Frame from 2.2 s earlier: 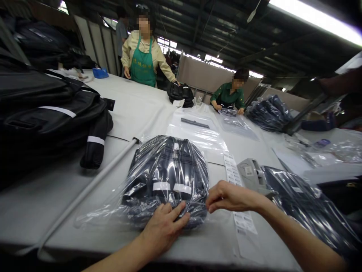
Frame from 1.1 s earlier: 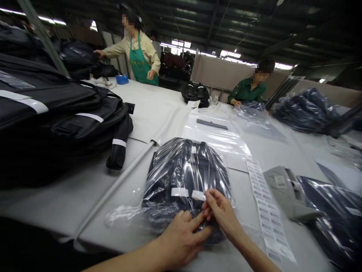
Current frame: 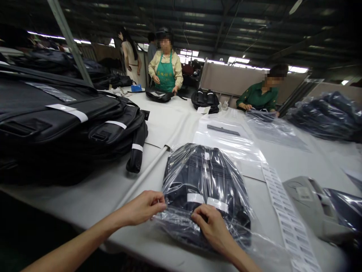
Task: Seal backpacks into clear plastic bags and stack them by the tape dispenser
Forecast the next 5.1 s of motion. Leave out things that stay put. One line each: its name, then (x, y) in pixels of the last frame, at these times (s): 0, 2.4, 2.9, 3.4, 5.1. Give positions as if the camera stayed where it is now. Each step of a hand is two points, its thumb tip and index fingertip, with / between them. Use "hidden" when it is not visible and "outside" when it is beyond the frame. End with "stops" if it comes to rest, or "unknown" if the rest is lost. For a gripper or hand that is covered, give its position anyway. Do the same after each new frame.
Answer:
right hand: (193, 214)/(196, 222) (338, 219)/(339, 226) (357, 248)/(357, 257) unknown

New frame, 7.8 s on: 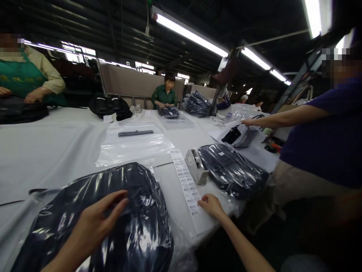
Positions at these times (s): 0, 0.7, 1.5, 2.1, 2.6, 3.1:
black backpack in clear plastic bag: hidden (110, 211) (110, 211) (111, 233) (107, 229) (114, 225)
small white barcode sticker: hidden (196, 204) (199, 200) (135, 186) (100, 197) (101, 199)
right hand: (201, 201)/(204, 202) (206, 192)/(205, 192) (205, 196)/(203, 196) (136, 186)/(139, 189) (103, 195)/(105, 199) (108, 196)/(111, 195)

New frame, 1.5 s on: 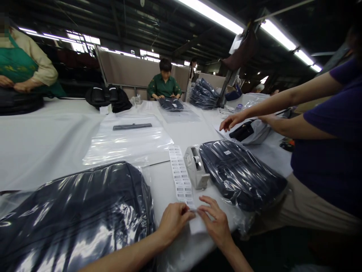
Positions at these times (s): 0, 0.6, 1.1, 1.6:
black backpack in clear plastic bag: (82, 223) (79, 253) (80, 243) (94, 234)
small white barcode sticker: (193, 212) (102, 201) (68, 208) (71, 209)
left hand: (192, 214)/(190, 218) outside/(75, 239) outside/(93, 265) (63, 244)/(76, 210)
right hand: (201, 209)/(198, 209) (101, 203)/(110, 203) (73, 205)/(74, 211) (83, 205)/(87, 202)

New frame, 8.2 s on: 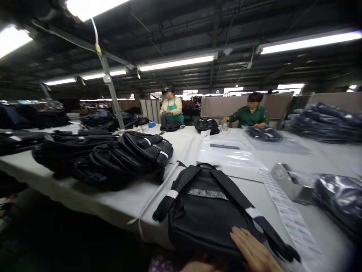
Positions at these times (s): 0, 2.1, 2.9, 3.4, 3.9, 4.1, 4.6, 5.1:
black backpack with white strap bands: (209, 212) (212, 185) (211, 199) (210, 179) (210, 165) (207, 162) stops
bunch of paper hang tags: hidden (215, 162) (215, 162) (215, 162) (215, 162) (216, 162) (214, 160) (209, 166)
left hand: outside/(232, 259) (185, 203)/(186, 194) (197, 210)/(195, 197) unknown

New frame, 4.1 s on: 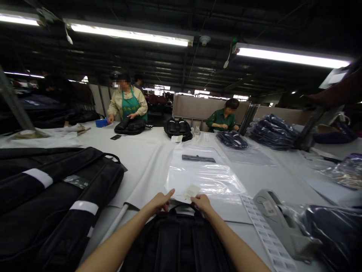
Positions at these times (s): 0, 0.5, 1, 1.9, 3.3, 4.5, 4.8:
black backpack with white strap bands: (181, 246) (181, 246) (181, 246) (178, 248) (180, 270) (182, 271) (181, 268)
bunch of paper hang tags: (192, 193) (191, 204) (183, 227) (204, 220) (201, 252) (184, 258) (181, 257)
left hand: (174, 189)/(170, 204) (178, 203)/(177, 201) (179, 194)/(186, 214) (184, 212)/(184, 212) (196, 248)/(194, 236) (167, 253)/(174, 222) outside/(179, 251)
right hand: (192, 195)/(195, 200) (204, 206)/(203, 208) (202, 224)/(194, 214) (209, 224)/(206, 223) (200, 243)/(201, 230) (186, 244)/(182, 251) (190, 231)/(187, 243)

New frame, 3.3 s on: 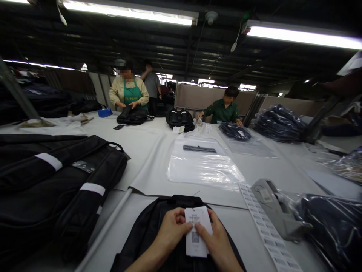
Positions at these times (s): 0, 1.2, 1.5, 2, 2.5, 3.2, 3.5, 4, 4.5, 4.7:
black backpack with white strap bands: (178, 243) (179, 244) (179, 242) (181, 230) (182, 235) (179, 238) (176, 248) (185, 202) stops
bunch of paper hang tags: (197, 229) (182, 234) (179, 233) (181, 226) (181, 226) (182, 219) (180, 224) (180, 215) hidden hidden
left hand: (193, 226)/(191, 216) (167, 230)/(174, 205) (168, 257)/(178, 229) (177, 197)/(178, 197) (184, 204)/(179, 208) (162, 215)/(168, 205) outside/(175, 234) unknown
right hand: (197, 222)/(199, 212) (184, 223)/(181, 229) (188, 213)/(186, 222) (196, 201)/(193, 204) (196, 201)/(197, 208) (184, 234)/(175, 230) (187, 221)/(178, 218) unknown

